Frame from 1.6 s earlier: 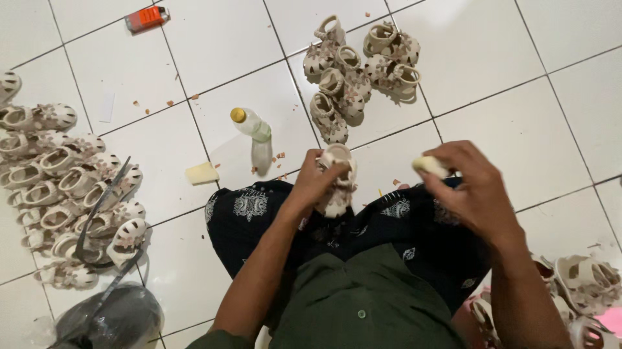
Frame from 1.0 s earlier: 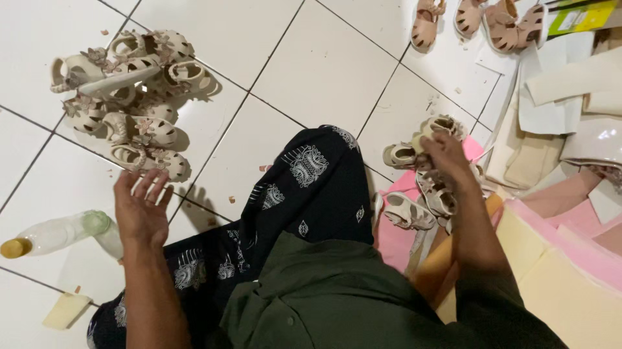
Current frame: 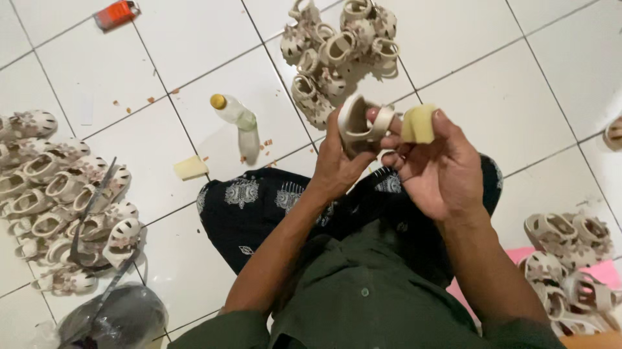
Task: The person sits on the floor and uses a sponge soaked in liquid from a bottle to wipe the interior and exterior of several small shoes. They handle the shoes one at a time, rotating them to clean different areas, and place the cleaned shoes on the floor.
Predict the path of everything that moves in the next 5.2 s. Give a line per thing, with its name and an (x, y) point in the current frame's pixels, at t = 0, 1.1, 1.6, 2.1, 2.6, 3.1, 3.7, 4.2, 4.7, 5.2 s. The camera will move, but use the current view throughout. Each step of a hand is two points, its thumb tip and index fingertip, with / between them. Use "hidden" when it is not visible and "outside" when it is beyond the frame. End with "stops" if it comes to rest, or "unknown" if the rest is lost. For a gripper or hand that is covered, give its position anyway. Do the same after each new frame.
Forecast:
yellow sponge: (419, 124) (360, 143) (355, 170) (384, 156) (376, 137) (381, 142) (360, 141) (369, 141) (359, 146) (370, 142)
small cream sandal: (362, 126) (314, 177) (327, 153) (338, 152) (337, 162) (336, 164) (334, 166) (334, 162) (333, 169) (333, 168)
left hand: (377, 152)/(357, 98) (308, 174)/(325, 157) (325, 141)/(336, 128) (344, 141)/(349, 141) (342, 159)/(343, 153) (341, 162)/(337, 157) (342, 162)/(337, 156) (337, 159)/(336, 155) (341, 164)/(335, 158) (335, 164)/(335, 159)
right hand: (444, 114)/(417, 118) (364, 136)/(347, 133) (360, 167)/(344, 152) (391, 145)/(372, 145) (373, 146)/(373, 120) (379, 154)/(375, 134) (363, 149)/(360, 133) (367, 151)/(365, 135) (362, 152)/(357, 140) (367, 148)/(364, 136)

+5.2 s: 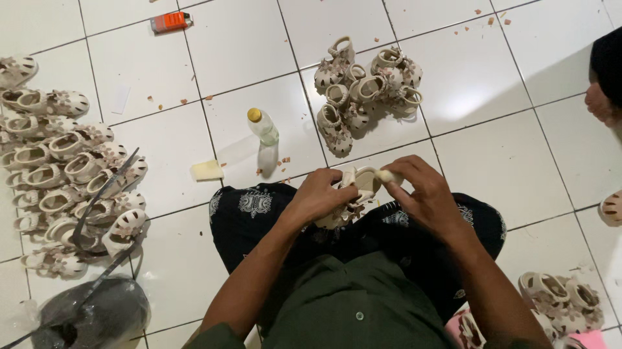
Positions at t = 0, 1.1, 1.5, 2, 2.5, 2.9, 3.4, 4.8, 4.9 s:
yellow sponge: (390, 177) (445, 198) (601, 287) (539, 280) (498, 162) (385, 150) (433, 199) (394, 107) (389, 112)
small cream sandal: (351, 195) (317, 141) (310, 92) stops
small cream sandal: (545, 296) (545, 296) (545, 296) (541, 294) (473, 151) (357, 160) (368, 177) (354, 135) (352, 133)
left hand: (354, 192)/(352, 187) (296, 113)/(316, 115) (317, 113)/(312, 112) (336, 161)/(334, 157) (392, 169)/(385, 149) (344, 147)/(369, 152) (340, 156)/(380, 164) (356, 128)/(360, 114) (357, 124)/(359, 113)
right hand: (386, 183)/(384, 171) (442, 204)/(446, 185) (601, 283)/(611, 287) (534, 263)/(536, 265) (509, 160)/(493, 153) (395, 143)/(375, 141) (450, 196)/(415, 183) (402, 102)/(387, 102) (395, 108)/(381, 111)

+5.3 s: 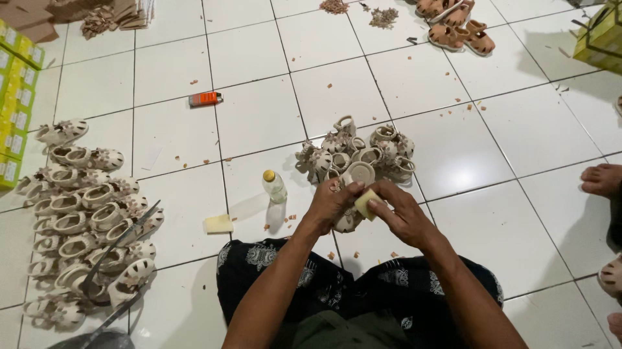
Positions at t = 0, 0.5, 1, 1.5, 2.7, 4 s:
yellow sponge: (368, 204) (390, 185) (391, 206) (390, 204) (390, 247) (444, 268)
small cream sandal: (352, 196) (352, 201) (351, 211) (352, 217) (345, 256) (331, 228)
left hand: (358, 182)/(362, 186) (357, 191)/(355, 188) (356, 205)/(353, 203) (363, 217)/(351, 206) (352, 251)/(345, 241) (336, 213)/(332, 216)
right hand: (373, 202)/(370, 202) (396, 182)/(387, 184) (396, 203)/(386, 202) (382, 208)/(387, 196) (388, 255)/(390, 236) (440, 271)/(445, 258)

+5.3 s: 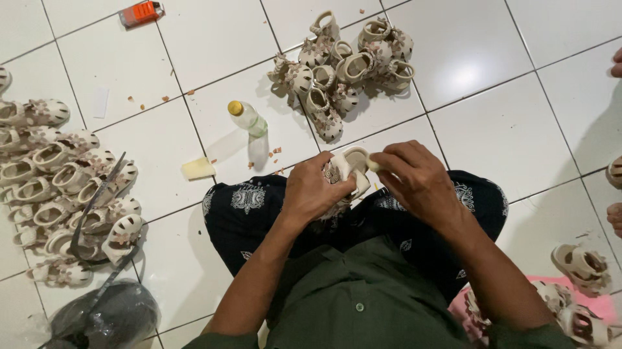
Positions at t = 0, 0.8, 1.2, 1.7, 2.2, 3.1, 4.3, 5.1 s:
yellow sponge: (376, 163) (370, 178) (401, 183) (569, 250) (579, 203) (379, 156) (389, 176) (366, 168)
small cream sandal: (345, 179) (337, 181) (334, 177) (339, 90) stops
small cream sandal: (582, 268) (582, 268) (582, 268) (609, 274) (552, 196) (339, 178) stops
left hand: (355, 177)/(342, 161) (348, 178)/(334, 166) (341, 165)/(337, 161) (304, 124)/(306, 126) (353, 163)/(357, 161) (336, 170)/(351, 172) (341, 173)/(328, 174) (342, 183)/(329, 174)
right hand: (379, 174)/(376, 157) (374, 184)/(369, 170) (397, 190)/(402, 166) (566, 232)/(585, 242) (597, 196)/(578, 193) (382, 156)/(370, 149) (388, 175)/(385, 163) (369, 175)/(366, 161)

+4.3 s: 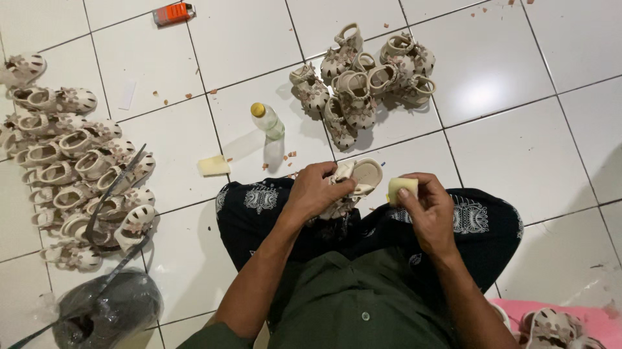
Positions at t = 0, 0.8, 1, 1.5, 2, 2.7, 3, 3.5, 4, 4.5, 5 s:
yellow sponge: (402, 190) (380, 180) (373, 184) (375, 186) (391, 199) (410, 191) (468, 208) (513, 314) (499, 278) (479, 229) (452, 159)
small cream sandal: (348, 188) (350, 192) (349, 192) (350, 198) (346, 196) (327, 165) (326, 88) (317, 93) stops
small cream sandal: hidden hidden hidden hidden hidden hidden hidden hidden hidden (576, 278) (407, 207)
left hand: (354, 183)/(340, 182) (354, 193)/(342, 183) (356, 194)/(342, 183) (355, 198)/(343, 187) (348, 194)/(338, 190) (311, 140)/(330, 153) (305, 78)/(303, 76) (322, 152)/(329, 156) (324, 163)/(334, 165) (357, 167)/(370, 170) (391, 189)/(413, 190)
right hand: (401, 189)/(399, 177) (382, 187)/(380, 173) (380, 190)/(376, 179) (379, 194)/(379, 182) (392, 208)/(389, 194) (402, 197)/(408, 179) (462, 211)/(471, 193) (519, 308)/(510, 314) (497, 281)/(497, 277) (614, 266)/(618, 265) (441, 165)/(460, 145)

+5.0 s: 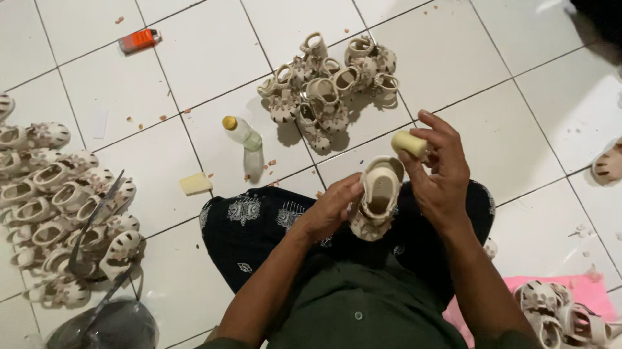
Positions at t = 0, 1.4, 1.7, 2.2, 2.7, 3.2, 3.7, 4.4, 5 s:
yellow sponge: (409, 145) (383, 192) (373, 196) (366, 193) (387, 205) (366, 199) (391, 205) (389, 204) (388, 188)
small cream sandal: (377, 198) (344, 201) (347, 205) (347, 210) (343, 212) (346, 213) (334, 210) (335, 215) (336, 220)
left hand: (358, 182)/(382, 180) (350, 209)/(337, 192) (351, 213)/(338, 194) (354, 220)/(341, 200) (347, 219)/(337, 201) (352, 223)/(338, 201) (338, 214)/(325, 198) (339, 222)/(328, 205) (339, 227)/(330, 210)
right hand: (400, 152)/(413, 131) (381, 198)/(384, 183) (377, 204)/(373, 188) (372, 205)/(368, 188) (385, 210)/(385, 196) (368, 209)/(368, 196) (389, 209)/(389, 195) (384, 210)/(388, 195) (386, 198)/(389, 179)

